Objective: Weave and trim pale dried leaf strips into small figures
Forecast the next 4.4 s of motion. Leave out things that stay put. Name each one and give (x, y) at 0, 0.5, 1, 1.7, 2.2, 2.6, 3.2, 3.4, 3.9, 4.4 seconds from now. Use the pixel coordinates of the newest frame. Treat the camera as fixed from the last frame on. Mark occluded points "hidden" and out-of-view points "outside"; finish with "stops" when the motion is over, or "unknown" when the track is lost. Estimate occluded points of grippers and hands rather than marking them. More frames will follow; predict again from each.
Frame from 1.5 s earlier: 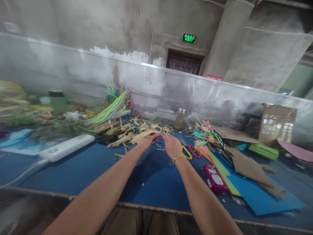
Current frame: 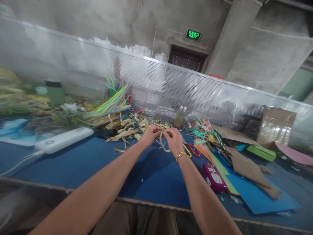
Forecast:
pale dried leaf strip: (162, 134) (164, 133) (165, 134) (164, 135) (163, 136) (164, 139) (170, 131) stops

